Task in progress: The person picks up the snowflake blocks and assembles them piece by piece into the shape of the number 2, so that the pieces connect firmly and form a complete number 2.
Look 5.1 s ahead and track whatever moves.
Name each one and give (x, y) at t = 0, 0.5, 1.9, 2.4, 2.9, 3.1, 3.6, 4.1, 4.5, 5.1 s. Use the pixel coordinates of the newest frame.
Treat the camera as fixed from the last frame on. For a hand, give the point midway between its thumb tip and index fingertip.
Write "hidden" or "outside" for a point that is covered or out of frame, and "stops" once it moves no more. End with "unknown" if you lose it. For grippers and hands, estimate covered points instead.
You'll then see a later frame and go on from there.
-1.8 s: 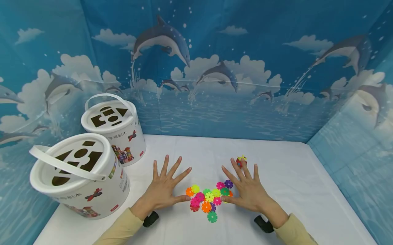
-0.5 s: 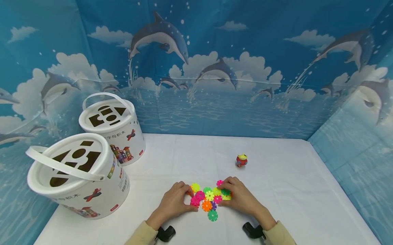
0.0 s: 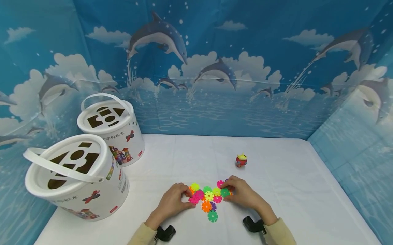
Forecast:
pink snowflake block: (194, 199) (194, 196) (193, 183) (195, 176) (198, 175) (198, 176) (200, 178) stops
green snowflake block: (225, 193) (225, 191) (219, 183) (215, 178) (211, 176) (210, 177) (208, 179) stops
left hand: (199, 202) (202, 197) (198, 183) (199, 175) (201, 174) (201, 175) (203, 178) stops
right hand: (227, 194) (227, 193) (226, 184) (224, 179) (220, 178) (219, 179) (218, 181) (217, 182) (216, 184) (216, 186)

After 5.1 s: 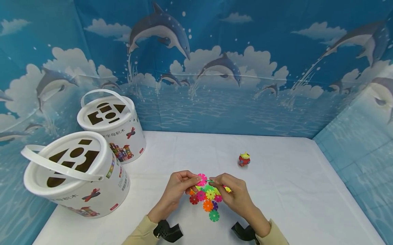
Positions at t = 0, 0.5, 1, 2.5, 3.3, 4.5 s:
green snowflake block: (211, 181) (210, 181) (210, 182) (210, 181) (209, 179) (203, 173)

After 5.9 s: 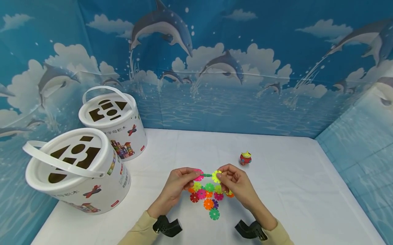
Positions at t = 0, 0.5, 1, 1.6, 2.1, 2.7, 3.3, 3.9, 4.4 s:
pink snowflake block: (198, 175) (201, 178) (200, 178) (200, 178) (198, 176) (190, 170) stops
green snowflake block: (207, 175) (209, 179) (209, 179) (208, 179) (206, 176) (198, 168) (198, 168) (198, 168) (197, 166)
yellow snowflake block: (217, 176) (218, 180) (216, 180) (215, 180) (214, 177) (206, 169) (207, 168) (207, 168) (205, 164)
left hand: (205, 173) (208, 176) (207, 178) (207, 177) (203, 174) (196, 169) (196, 169) (195, 169) (197, 164)
right hand: (223, 175) (226, 181) (224, 181) (222, 180) (224, 179) (231, 185) (234, 190) stops

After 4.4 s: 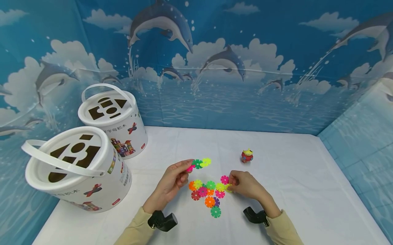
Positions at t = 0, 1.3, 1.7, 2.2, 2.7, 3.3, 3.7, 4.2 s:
yellow snowflake block: (206, 163) (205, 161) (205, 165) (205, 169) (204, 168) (206, 171) stops
yellow snowflake block: (229, 189) (226, 188) (225, 187) (221, 178) (221, 175) (217, 174) stops
left hand: (198, 162) (198, 163) (201, 166) (204, 170) (204, 171) stops
right hand: (235, 186) (232, 187) (232, 186) (229, 179) (229, 178) (225, 177) stops

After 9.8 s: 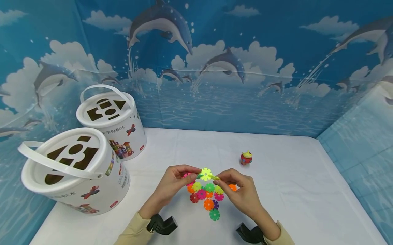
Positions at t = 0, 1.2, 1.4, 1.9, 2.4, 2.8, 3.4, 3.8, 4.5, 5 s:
pink snowflake block: (187, 176) (187, 175) (187, 175) (186, 178) (185, 182) (179, 185) stops
green snowflake block: (198, 176) (197, 173) (198, 174) (198, 176) (195, 179) (186, 180) stops
yellow snowflake block: (206, 174) (206, 174) (206, 174) (206, 176) (205, 180) (192, 175) stops
yellow snowflake block: (216, 178) (215, 179) (215, 178) (214, 178) (210, 181) (199, 170) stops
orange snowflake block: (232, 188) (232, 188) (232, 188) (232, 188) (232, 188) (232, 188) (231, 188) (231, 188) (224, 182) (218, 178)
left hand: (204, 173) (204, 171) (204, 171) (209, 176) (210, 180) (201, 170) stops
right hand: (222, 182) (221, 183) (222, 183) (221, 183) (217, 185) (230, 176) (235, 189) (236, 188) (229, 182) (226, 178)

